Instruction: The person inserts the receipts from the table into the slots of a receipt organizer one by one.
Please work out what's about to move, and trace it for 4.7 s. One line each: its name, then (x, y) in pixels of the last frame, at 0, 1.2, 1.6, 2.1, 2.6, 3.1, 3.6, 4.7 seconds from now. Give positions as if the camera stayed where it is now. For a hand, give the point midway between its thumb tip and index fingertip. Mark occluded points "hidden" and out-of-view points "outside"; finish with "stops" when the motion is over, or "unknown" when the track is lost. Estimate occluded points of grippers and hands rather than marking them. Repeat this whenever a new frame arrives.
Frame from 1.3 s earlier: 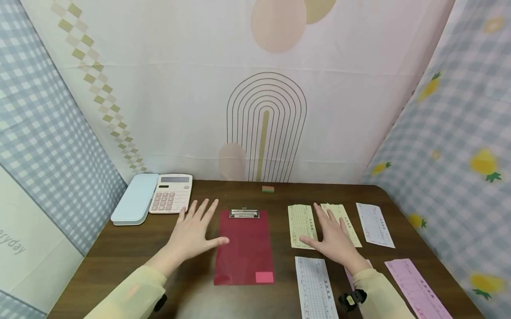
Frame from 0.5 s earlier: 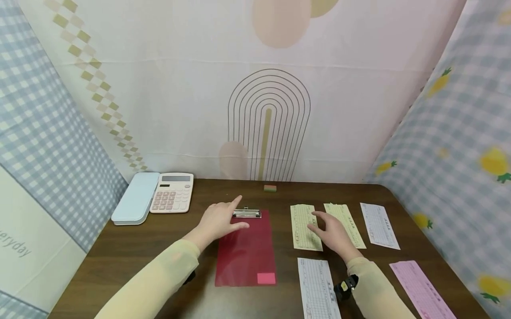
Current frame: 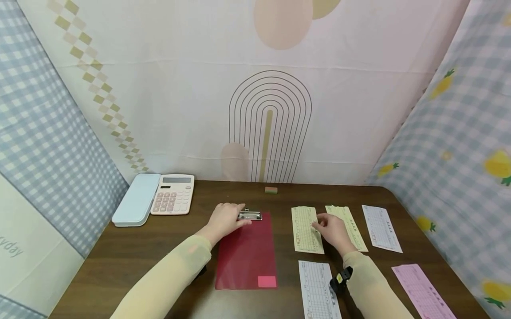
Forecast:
yellow receipt: (307, 229) (307, 229) (307, 228) (306, 226) (302, 222) (295, 221) (287, 225) (264, 251)
right hand: (317, 220) (315, 218) (313, 223) (313, 213) (310, 215) (303, 215) (297, 216) (274, 239)

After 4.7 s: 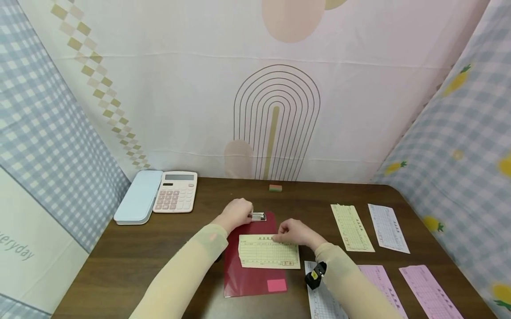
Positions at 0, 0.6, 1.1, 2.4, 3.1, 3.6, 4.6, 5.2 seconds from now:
yellow receipt: (269, 252) (271, 253) (266, 246) (258, 239) (258, 235) (258, 235) (257, 237) (256, 230)
right hand: (279, 239) (287, 246) (285, 237) (278, 227) (277, 224) (275, 223) (272, 224) (276, 220)

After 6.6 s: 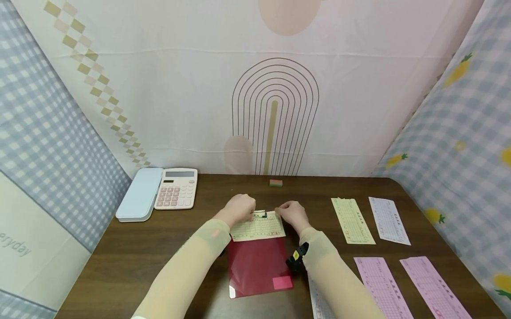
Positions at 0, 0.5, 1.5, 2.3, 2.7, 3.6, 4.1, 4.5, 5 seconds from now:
right hand: (279, 210) (285, 212) (277, 216) (276, 220) (276, 219) (286, 212) (306, 210) (322, 212) (337, 216)

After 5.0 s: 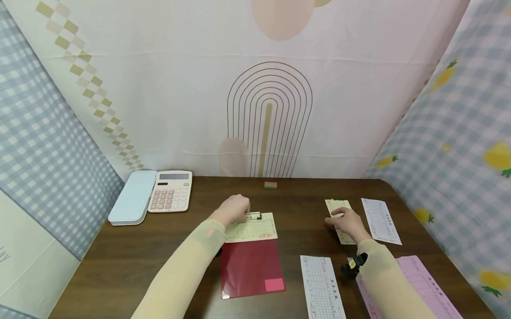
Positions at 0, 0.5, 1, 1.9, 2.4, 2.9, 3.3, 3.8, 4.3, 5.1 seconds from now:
right hand: (331, 217) (353, 225) (359, 231) (360, 234) (362, 234) (364, 239) (363, 236) (359, 235) (359, 237) (359, 227)

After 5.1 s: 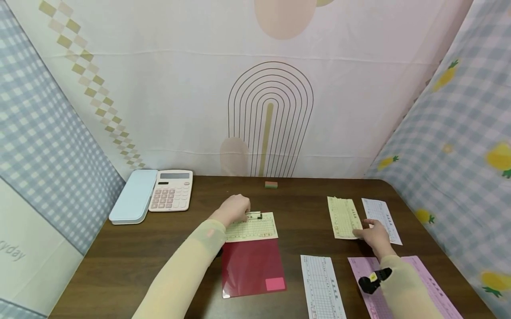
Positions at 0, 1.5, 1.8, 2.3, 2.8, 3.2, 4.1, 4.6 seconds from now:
yellow receipt: (345, 218) (299, 219) (286, 222) (273, 236) (270, 237) (268, 244) (252, 238) (251, 235)
right hand: (360, 227) (313, 212) (301, 215) (293, 228) (291, 229) (290, 234) (276, 229) (273, 227)

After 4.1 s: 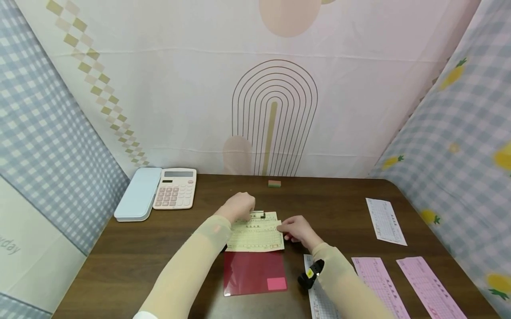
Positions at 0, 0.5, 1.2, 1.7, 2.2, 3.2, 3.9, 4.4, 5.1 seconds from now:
yellow receipt: (255, 237) (254, 233) (254, 230) stops
right hand: (279, 228) (276, 226) (276, 222) (276, 220) (276, 219) (278, 220) (285, 218) (297, 217) (320, 217)

